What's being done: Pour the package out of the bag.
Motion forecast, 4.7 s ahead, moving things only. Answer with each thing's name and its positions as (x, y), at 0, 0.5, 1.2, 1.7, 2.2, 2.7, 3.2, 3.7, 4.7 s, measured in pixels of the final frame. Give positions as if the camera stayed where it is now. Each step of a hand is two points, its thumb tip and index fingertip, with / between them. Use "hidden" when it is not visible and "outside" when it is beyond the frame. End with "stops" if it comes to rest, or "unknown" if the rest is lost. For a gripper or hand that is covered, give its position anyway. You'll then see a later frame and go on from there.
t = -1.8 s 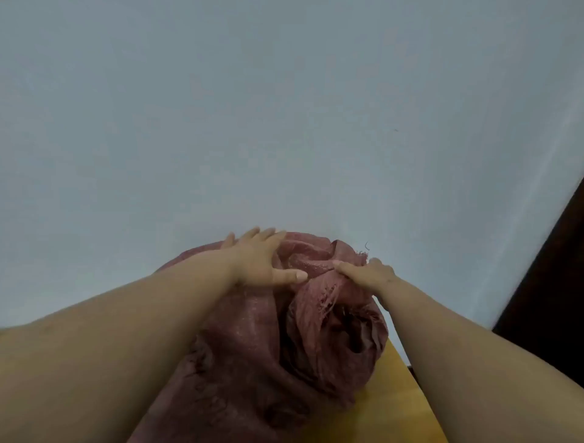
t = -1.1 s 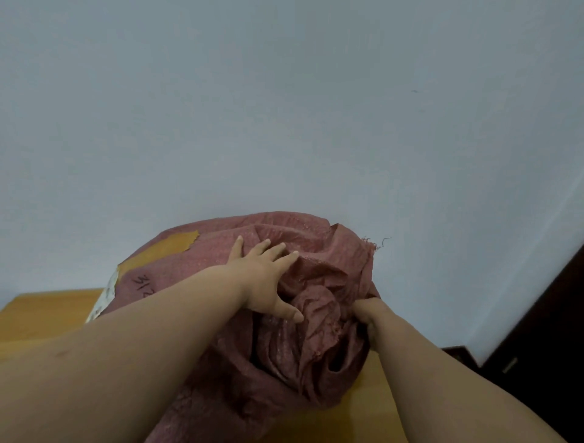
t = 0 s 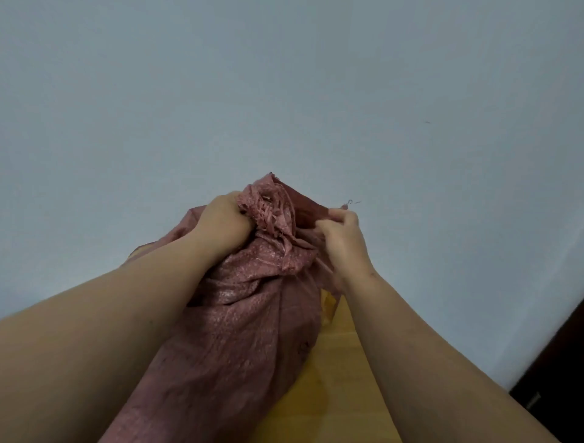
pink woven sack with yellow tape: (235, 315) (153, 310) (81, 303) (165, 290) (269, 297) (258, 331) (234, 351) (231, 358) (211, 376)
left hand: (254, 207)/(255, 208) (85, 195)/(94, 197) (31, 224)/(44, 219) (146, 190)/(161, 179) (210, 235)/(215, 231) (147, 280)/(142, 259) (177, 301)/(176, 305) (159, 270)/(158, 274) (153, 316)/(146, 293)
right hand: (312, 228)/(324, 211) (239, 264)/(275, 260) (194, 221)/(183, 227) (270, 178)/(263, 182) (289, 154)/(280, 165) (179, 242)/(175, 253) (199, 263)/(194, 267) (319, 313)/(371, 316) (299, 310)/(303, 308)

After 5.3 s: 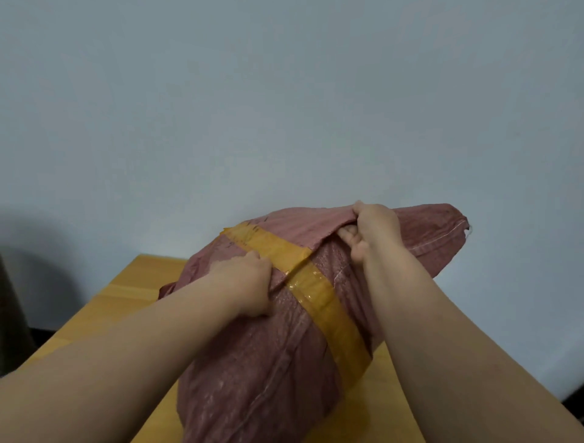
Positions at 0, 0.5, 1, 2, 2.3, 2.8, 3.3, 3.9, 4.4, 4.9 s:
pink woven sack with yellow tape: (297, 315) (261, 283) (260, 260) (272, 215) (272, 206) (270, 217) (270, 224) (266, 209) (270, 199) (277, 208)
left hand: (273, 303)/(265, 272) (198, 204)/(206, 207) (228, 161)/(226, 164) (235, 127)/(232, 131) (236, 111)/(229, 116) (239, 125)/(237, 130) (269, 139)/(261, 138) (199, 122)/(204, 126) (232, 101)/(235, 109) (285, 150)/(281, 153)
right hand: (350, 208)/(349, 203) (304, 216)/(328, 195) (325, 221)/(322, 217) (337, 126)/(330, 125) (334, 119)/(329, 116) (318, 131)/(314, 133) (273, 158)/(277, 157) (314, 109)/(309, 112) (323, 101)/(317, 99) (270, 108)/(269, 107)

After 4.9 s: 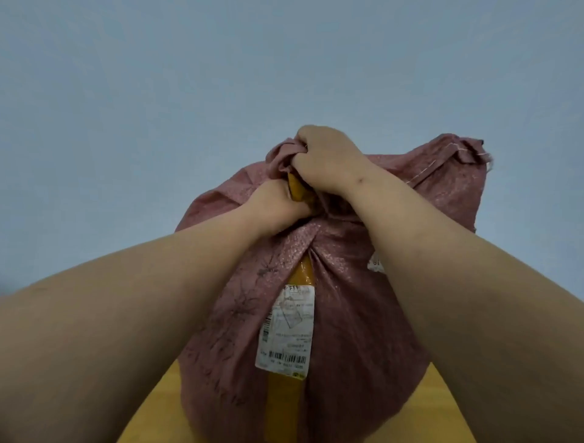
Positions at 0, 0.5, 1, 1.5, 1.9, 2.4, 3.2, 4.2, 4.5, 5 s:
pink woven sack with yellow tape: (315, 292) (298, 281) (295, 272) (296, 280) (301, 281) (304, 268) (311, 294) (307, 300) (297, 322) (289, 313)
left hand: (321, 209)/(313, 212) (283, 169)/(280, 172) (283, 153)/(282, 156) (330, 187)/(326, 163) (297, 165)/(297, 156) (270, 236)/(264, 209) (240, 201)/(224, 186) (247, 213)/(232, 197) (231, 260)/(221, 261) (227, 260)/(221, 256)
right hand: (298, 152)/(295, 150) (368, 180)/(358, 178) (374, 132)/(365, 134) (325, 135)/(331, 156) (292, 220)/(328, 157) (340, 150)/(346, 149) (366, 267)/(368, 253) (393, 199)/(407, 195) (384, 262)/(412, 257) (411, 247)/(406, 251)

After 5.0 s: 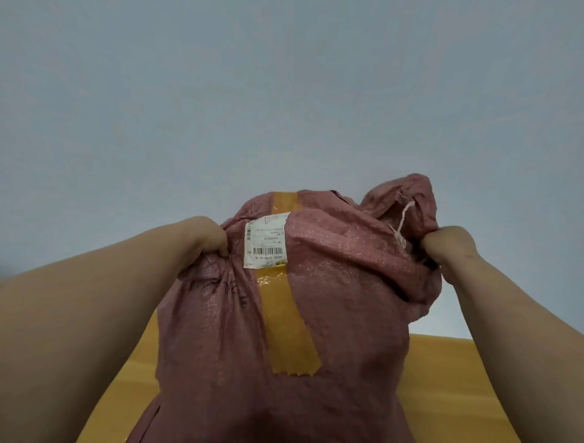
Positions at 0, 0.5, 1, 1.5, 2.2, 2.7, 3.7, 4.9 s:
pink woven sack with yellow tape: (292, 315) (308, 266) (296, 287) (284, 315) (296, 300) (323, 290) (298, 310) (311, 301)
left hand: (227, 255)/(220, 251) (242, 180)/(255, 168) (263, 210)/(254, 197) (217, 262)/(207, 253) (224, 209)/(233, 199) (245, 157)/(247, 148) (221, 284)/(249, 247) (237, 196)/(210, 204)
right hand: (428, 249)/(422, 253) (463, 155)/(456, 136) (405, 183)/(393, 174) (397, 255)/(391, 252) (417, 169)/(426, 179) (425, 158)/(423, 159) (368, 278)/(343, 202) (377, 216)/(393, 211)

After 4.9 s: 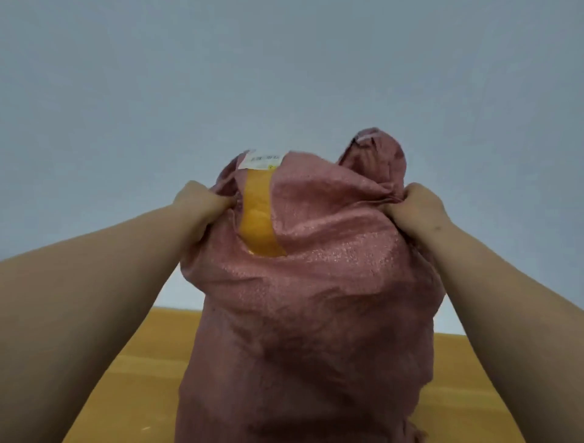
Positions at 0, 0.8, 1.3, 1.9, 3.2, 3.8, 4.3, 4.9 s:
pink woven sack with yellow tape: (315, 292) (310, 279) (325, 253) (324, 298) (349, 238) (350, 259) (347, 240) (343, 206)
pile of cardboard parcels: hidden hidden hidden (166, 431) (217, 388) (223, 387) (260, 385) (271, 394)
left hand: (245, 197)/(220, 205) (250, 198)/(236, 208) (267, 137)/(273, 143) (258, 237)/(238, 229) (298, 150)/(299, 134) (273, 189)/(274, 183) (280, 148)/(285, 149) (252, 96)/(262, 111)
right hand: (374, 212)/(389, 208) (376, 162)/(378, 165) (404, 129)/(402, 127) (361, 233)/(388, 234) (424, 149)/(419, 138) (397, 184)/(395, 174) (404, 153)/(398, 137) (419, 107)/(425, 77)

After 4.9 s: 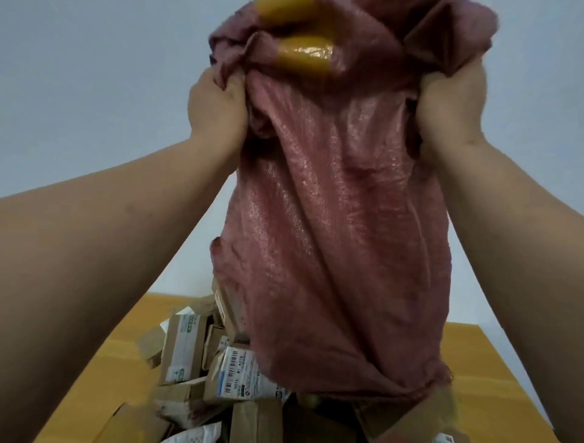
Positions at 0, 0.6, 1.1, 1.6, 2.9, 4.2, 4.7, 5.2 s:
pink woven sack with yellow tape: (338, 192) (336, 250) (334, 260) (322, 182) (339, 230) (400, 166) (548, 139) outside
pile of cardboard parcels: (255, 388) (302, 398) stops
left hand: (239, 68)/(251, 86) (304, 95)/(303, 127) (311, 162)/(310, 147) (297, 13)/(293, 27) (413, 25)/(423, 75) (328, 34)/(320, 29) (438, 44)/(424, 1) (564, 47)/(552, 53)
right hand: (423, 83)/(430, 50) (354, 118)/(350, 115) (322, 134)/(303, 138) (388, 91)/(382, 77) (355, 139)/(346, 134) (470, 69)/(483, 64) unknown

